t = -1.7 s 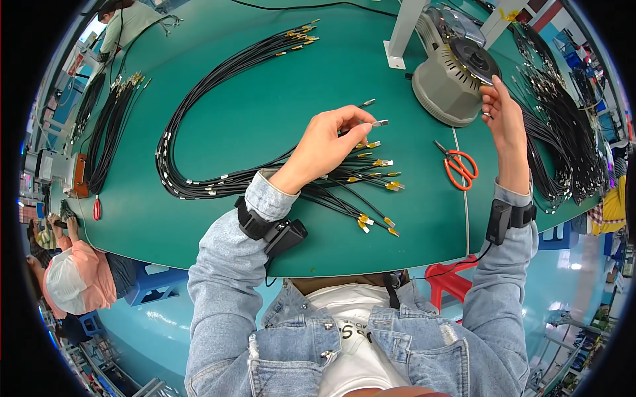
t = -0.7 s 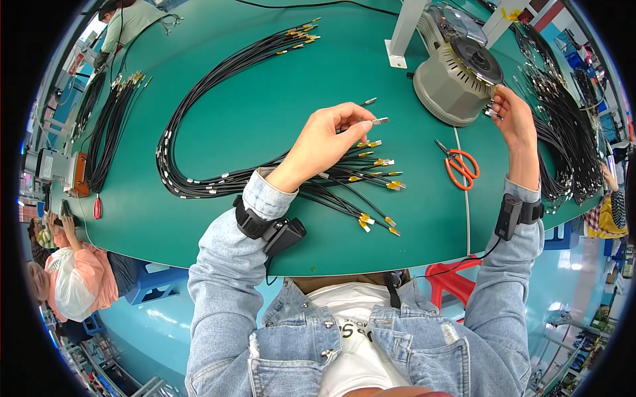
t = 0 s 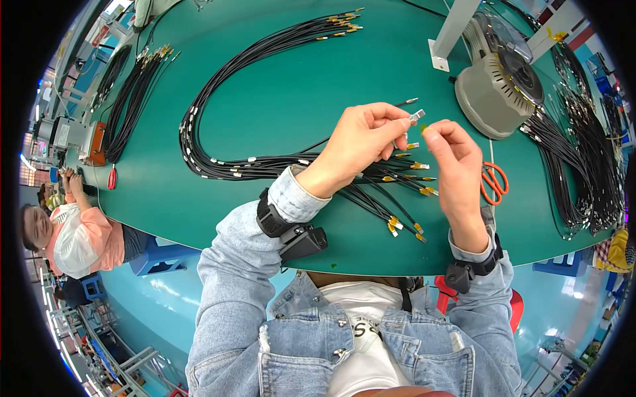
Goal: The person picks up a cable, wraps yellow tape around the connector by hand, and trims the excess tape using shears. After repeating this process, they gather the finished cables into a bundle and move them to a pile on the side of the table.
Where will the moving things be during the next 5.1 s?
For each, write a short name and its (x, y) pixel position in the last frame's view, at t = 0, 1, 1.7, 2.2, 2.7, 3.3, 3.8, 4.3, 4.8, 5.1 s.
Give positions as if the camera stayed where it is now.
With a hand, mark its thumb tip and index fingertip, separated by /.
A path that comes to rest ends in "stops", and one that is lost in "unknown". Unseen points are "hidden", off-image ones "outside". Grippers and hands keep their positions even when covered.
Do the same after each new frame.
orange-handled shears: (493, 181) (493, 181) (493, 181) (493, 181) (493, 181) (482, 170) (483, 171) (462, 188) (458, 186) (456, 183)
black cable with metal connector: (411, 118) (414, 126) (410, 128) (410, 121) (409, 125) (413, 128) (414, 139) (412, 163) (412, 161) (410, 158)
piece of yellow tape: (423, 128) hidden (413, 128) (418, 120) (418, 124) (417, 128) (420, 141) (420, 167) (420, 166) (419, 160)
left hand: (409, 122)/(412, 128) (409, 129)/(412, 134) (407, 123)/(402, 137) (405, 128)/(409, 115) (408, 131)/(410, 121) (407, 134)/(405, 131) (410, 143)/(407, 141) (412, 165)/(408, 159) stops

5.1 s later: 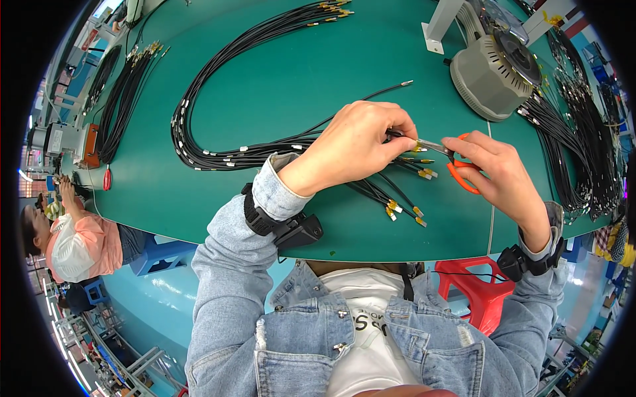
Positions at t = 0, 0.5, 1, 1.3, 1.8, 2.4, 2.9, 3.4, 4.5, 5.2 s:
orange-handled shears: (457, 164) (459, 158) (463, 150) (445, 151) (441, 149) (438, 147) (439, 140) (481, 149) hidden hidden
black cable with metal connector: (407, 139) (407, 136) (411, 119) (414, 115) (415, 113) (415, 112) (414, 112) (411, 113) (410, 128) (410, 132)
piece of yellow tape: (418, 141) (417, 131) (415, 121) hidden hidden hidden hidden (415, 118) (419, 126) (415, 108)
left hand: (410, 144)/(406, 139) (411, 142)/(406, 140) (409, 124)/(406, 120) (405, 124)/(401, 125) (403, 121)/(403, 119) (404, 122)/(399, 123) (404, 120)/(400, 120) (408, 120)/(402, 118) (410, 134)/(405, 129) (415, 136)/(408, 133)
right hand: (462, 172)/(450, 143) (464, 168)/(453, 139) (465, 161)/(461, 132) (451, 159)/(448, 130) (448, 159)/(446, 129) (445, 154)/(445, 126) (446, 147)/(448, 120) (484, 146)/(489, 132) (436, 128)/(434, 119) (438, 137)/(435, 129)

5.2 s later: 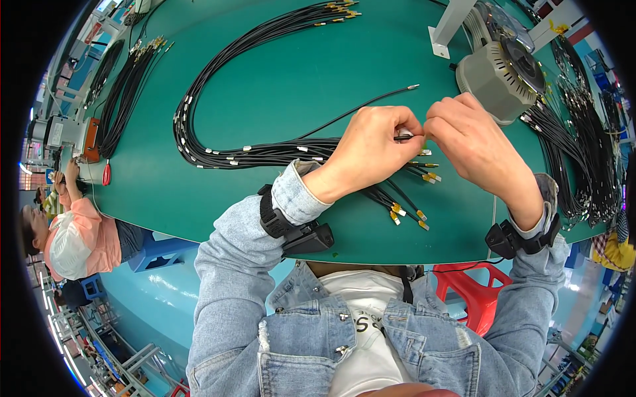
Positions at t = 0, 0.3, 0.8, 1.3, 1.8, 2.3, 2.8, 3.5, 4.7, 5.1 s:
black cable with metal connector: (414, 136) (411, 124) (410, 91) (395, 86) (402, 100) (402, 99) (404, 102) (408, 109) (405, 117) (415, 127)
piece of yellow tape: (425, 111) (425, 102) (425, 86) (406, 84) (409, 103) (409, 101) (411, 105) (413, 107) (412, 112) (409, 117)
left hand: (420, 140)/(412, 137) (413, 129)/(408, 125) (409, 98)/(402, 97) (396, 94)/(389, 92) (402, 105)/(396, 103) (403, 106)/(396, 101) (399, 107)/(395, 105) (401, 111)/(394, 117) (404, 107)/(401, 136) (420, 127)/(423, 139)
right hand: (442, 142)/(439, 134) (433, 159)/(431, 151) (464, 145)/(467, 148) (453, 112)/(441, 98) (418, 114)/(410, 108) (419, 114)/(414, 114) (419, 119)/(415, 116) (419, 121)/(417, 120) (432, 114)/(418, 112) (469, 106)/(452, 104)

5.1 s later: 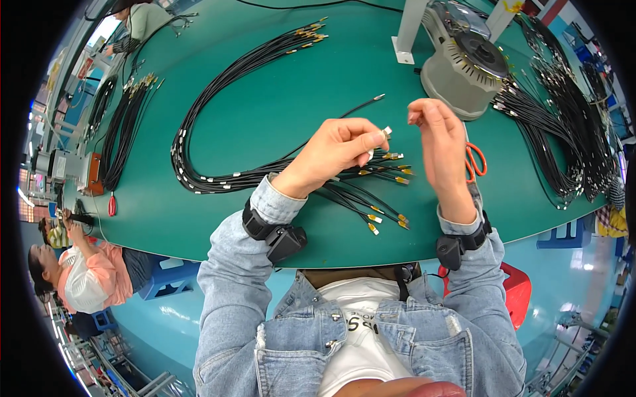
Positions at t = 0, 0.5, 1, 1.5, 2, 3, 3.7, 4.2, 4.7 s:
black cable with metal connector: (382, 134) (384, 141) (368, 142) (368, 142) (368, 142) hidden hidden hidden hidden
black cable with metal connector: (370, 102) (370, 102) (370, 102) (370, 102) (385, 91) (372, 120) (370, 121) (373, 122) (375, 124)
piece of yellow tape: (378, 126) (376, 133) (374, 139) (374, 139) (374, 139) hidden hidden hidden hidden
piece of yellow tape: hidden hidden hidden (505, 44) (452, 91) (370, 118) (368, 118) (372, 121) (376, 125)
left hand: (382, 133)/(388, 144) (390, 158)/(385, 145) (364, 116)/(359, 111) (369, 107)/(362, 98) (382, 102)/(386, 101) (364, 124)/(373, 122) (365, 126)/(370, 124) (363, 120)/(368, 127) (367, 122)/(368, 132)
right hand: (428, 104)/(412, 106) (523, 55)/(518, 56) (503, 46)/(504, 53) (510, 32)/(509, 38) (463, 96)/(450, 88) (383, 121)/(377, 118) (383, 123)/(376, 121) (386, 127)/(380, 121) (389, 135)/(385, 133)

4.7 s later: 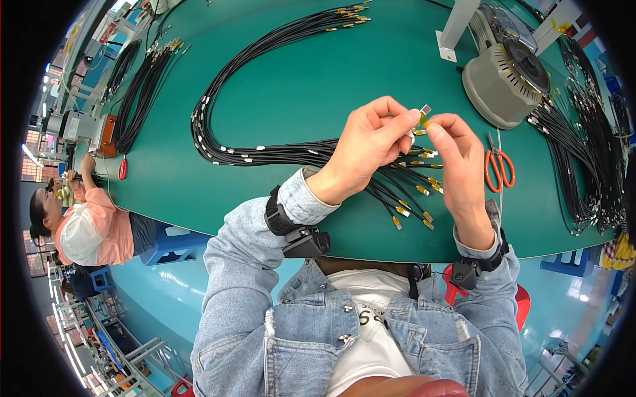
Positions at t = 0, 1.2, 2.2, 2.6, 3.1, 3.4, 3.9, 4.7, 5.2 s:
black cable with metal connector: (418, 117) (421, 122) (421, 132) (420, 146) (415, 126) (424, 146) stops
black cable with metal connector: hidden hidden hidden hidden hidden hidden (421, 218) (421, 218) (430, 199)
piece of yellow tape: (422, 118) (428, 121) (427, 129) (424, 144) (420, 124) (436, 146) stops
left hand: (412, 114)/(411, 124) (414, 126)/(410, 125) (417, 125)/(418, 147) (416, 139)/(414, 167) (410, 127)/(413, 143) (371, 138)/(374, 122) (320, 164)/(321, 136) (321, 161)/(323, 140) (380, 182)/(390, 162)
right hand: (431, 131)/(426, 129) (435, 133)/(431, 131) (429, 131)/(426, 129) (424, 145)/(420, 139) (467, 134)/(461, 128) (478, 150)/(473, 146) (457, 156)/(453, 151) (458, 172)/(457, 166) (443, 208)/(445, 202)

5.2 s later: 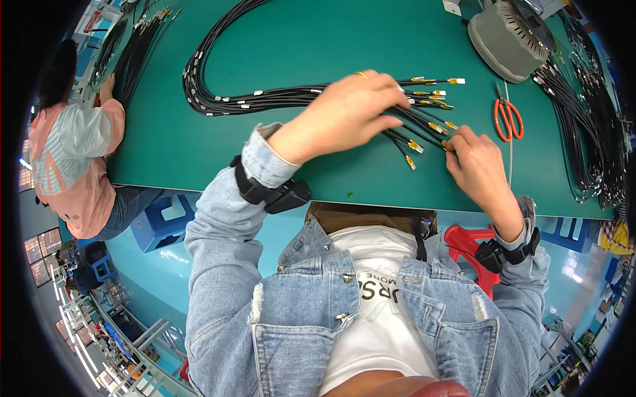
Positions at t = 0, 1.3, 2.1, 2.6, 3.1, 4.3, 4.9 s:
black cable with metal connector: (441, 144) (466, 84) (452, 55) (445, 57) (444, 67) stops
piece of yellow tape: hidden hidden (546, 24) (462, 63) (537, 73) (529, 73) (507, 62)
left hand: (391, 122)/(402, 100) (467, 89)/(459, 91) (452, 59)/(455, 69) (446, 62)/(448, 63) (440, 115)/(443, 100) (386, 143)/(405, 117) (390, 120)/(396, 94)
right hand: (455, 154)/(456, 148) (555, 32)/(555, 39) (554, 33)/(547, 31) (472, 69)/(466, 66) (541, 81)/(536, 72) (534, 80)/(530, 72) (513, 67)/(507, 61)

